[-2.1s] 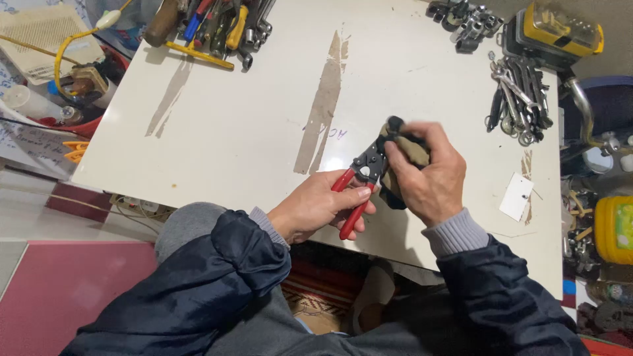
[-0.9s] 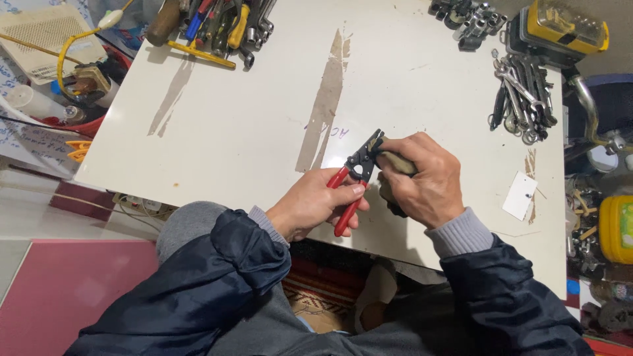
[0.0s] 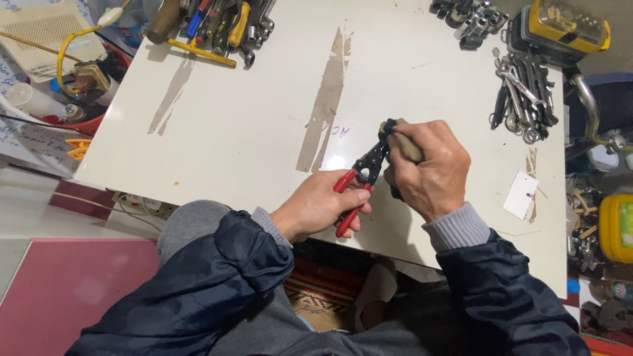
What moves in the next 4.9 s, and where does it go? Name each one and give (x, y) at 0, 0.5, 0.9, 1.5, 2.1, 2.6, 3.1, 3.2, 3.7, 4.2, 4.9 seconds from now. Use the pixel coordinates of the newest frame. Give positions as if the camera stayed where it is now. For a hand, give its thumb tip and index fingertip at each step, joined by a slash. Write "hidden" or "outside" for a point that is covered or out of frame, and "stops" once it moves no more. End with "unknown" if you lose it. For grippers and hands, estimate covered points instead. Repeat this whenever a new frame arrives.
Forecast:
olive and black striped cloth: (403, 152) (380, 151) (377, 150) (371, 162) (373, 165) (371, 159) (380, 175) (376, 174) (386, 171) (385, 169) (377, 168)
left hand: (368, 195)/(369, 194) (366, 191)/(367, 191) (366, 195)/(365, 195) (363, 182)/(364, 186) (367, 188)/(367, 186) (367, 197)/(369, 195) (364, 183)/(365, 184) (365, 190)/(366, 189) stops
right hand: (393, 138)/(393, 130) (369, 159)/(365, 158) (374, 159)/(370, 156) (368, 168)/(365, 166) (366, 151)/(365, 147) (369, 151)/(366, 148) (374, 164)/(373, 158) (369, 162)/(367, 157) (380, 163)/(378, 154) (378, 161)/(377, 151) (370, 161)/(369, 150)

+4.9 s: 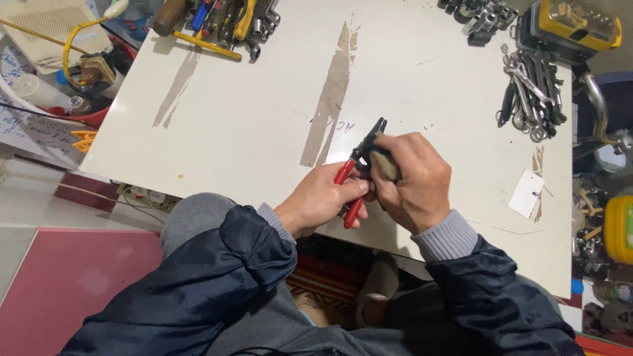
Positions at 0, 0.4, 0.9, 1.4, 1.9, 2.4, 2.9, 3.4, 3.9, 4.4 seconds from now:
olive and black striped cloth: (383, 163) (362, 173) (377, 177) (380, 175) (375, 173) (376, 174) (373, 172) (375, 179) (387, 173) (388, 171)
left hand: (368, 186)/(369, 185) (359, 187)/(362, 191) (365, 183)/(368, 185) (360, 177)/(362, 179) (348, 188)/(358, 191) (351, 185)/(359, 188) (360, 187)/(364, 187) (356, 188)/(357, 196) (363, 179)/(364, 179) (363, 177)/(364, 178)
right hand: (376, 156)/(374, 145) (355, 163)/(348, 155) (367, 174)/(367, 169) (362, 172)/(368, 142) (357, 162)/(357, 152) (361, 164)/(363, 155) (356, 162)/(360, 148) (365, 157)/(368, 152) (366, 163)/(371, 154) (371, 162)/(372, 154)

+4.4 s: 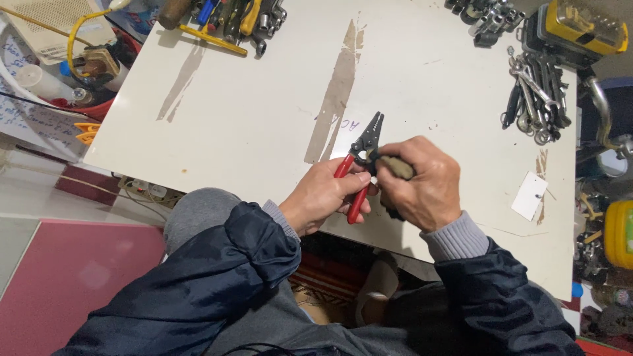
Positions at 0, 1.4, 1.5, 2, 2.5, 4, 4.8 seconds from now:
red-handled wire stripper pliers: (361, 158) (364, 161) (360, 157) (371, 166) (375, 173) (372, 166) (381, 178)
olive and black striped cloth: (395, 171) (398, 169) (394, 174) (410, 160) (417, 156) (408, 174) (420, 172)
left hand: (370, 176)/(370, 177) (374, 178)/(376, 182) (372, 175)/(373, 178) (378, 187)/(380, 185) (381, 194)/(382, 194) (384, 186)/(383, 187) (390, 201)/(388, 203)
right hand: (378, 162)/(379, 153) (385, 154)/(385, 144) (377, 163)/(377, 152) (398, 149)/(397, 139) (414, 139)/(411, 134) (397, 151)/(405, 141) (418, 134)/(427, 131)

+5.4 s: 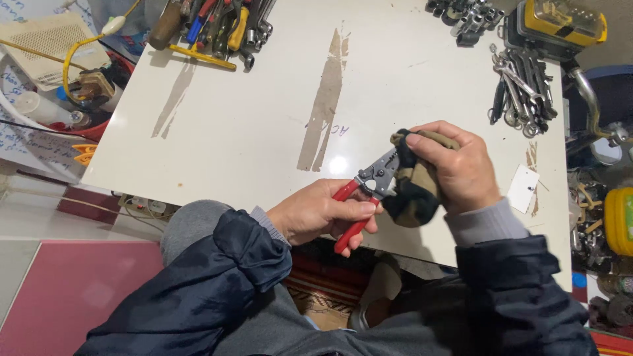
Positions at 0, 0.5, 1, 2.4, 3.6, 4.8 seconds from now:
red-handled wire stripper pliers: (369, 186) (368, 180) (359, 167) (352, 163) (348, 168) (349, 169)
olive and black striped cloth: (414, 178) (408, 173) (391, 177) (378, 183) stops
left hand: (376, 209)/(375, 210) (378, 202)/(376, 203) (368, 179)/(368, 191) (362, 190)/(360, 185) (355, 194)/(359, 198) (354, 192)/(359, 195)
right hand: (397, 140)/(403, 132) (407, 135)/(412, 136) (379, 148)/(386, 141) (363, 171)/(363, 166) stops

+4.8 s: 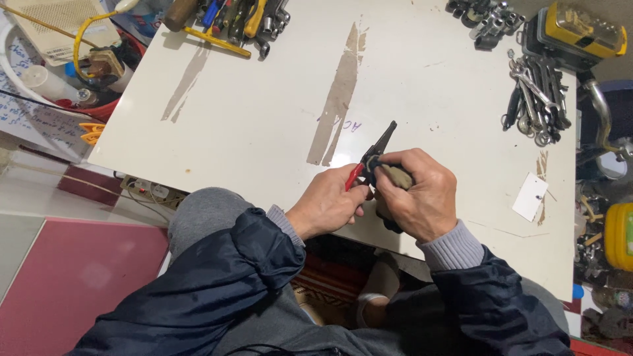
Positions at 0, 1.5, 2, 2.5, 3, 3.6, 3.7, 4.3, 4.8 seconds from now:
red-handled wire stripper pliers: (364, 164) (365, 164) (362, 164) (363, 165) (364, 169) (364, 169) (365, 169) (366, 172) (375, 174)
olive and black striped cloth: (394, 180) (401, 171) (390, 177) (404, 166) (407, 162) (395, 177) (402, 170) (414, 165) (414, 175)
left hand: (367, 189)/(372, 192) (349, 189)/(354, 158) (345, 190)/(351, 155) (349, 194)/(355, 156) (354, 193)/(357, 163) (356, 190)/(358, 164) (358, 191)/(361, 164) (361, 193)/(365, 170) (391, 205)/(390, 200)
right hand: (376, 168)/(379, 158) (388, 154)/(388, 147) (373, 163)/(375, 152) (393, 147)/(395, 140) (402, 138)/(405, 131) (381, 156)/(386, 150) (393, 150)/(398, 143) (407, 139)/(413, 131) (411, 138)/(414, 122)

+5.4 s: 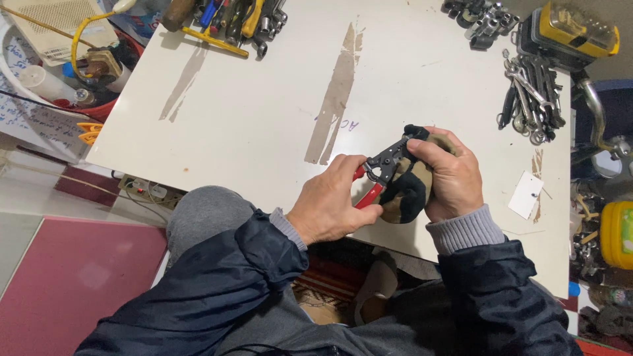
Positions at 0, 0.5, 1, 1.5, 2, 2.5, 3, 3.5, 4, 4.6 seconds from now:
red-handled wire stripper pliers: (374, 174) (361, 171) (357, 177) (358, 176) (361, 176) (358, 177) (359, 177) (363, 170) stops
olive and black striped cloth: (411, 178) (387, 171) (381, 178) (385, 172) (401, 162) (386, 174) (389, 174) (409, 170) (453, 126) (408, 172)
left hand: (378, 208)/(365, 162) (360, 187)/(358, 186) (355, 191)/(353, 193) (354, 188)/(351, 192) (357, 187)/(358, 189) (354, 189)/(351, 193) (356, 187)/(353, 192) (372, 181)/(371, 197) (371, 181)/(376, 187) (373, 180)/(374, 187)
right hand: (408, 144)/(418, 131) (383, 149)/(383, 137) (367, 163)/(366, 151) (373, 155)/(374, 147) (397, 138)/(399, 132) (379, 157)/(380, 149) (381, 154)/(381, 148) (417, 139)/(420, 129) (507, 102)/(513, 99) (418, 190)/(422, 178)

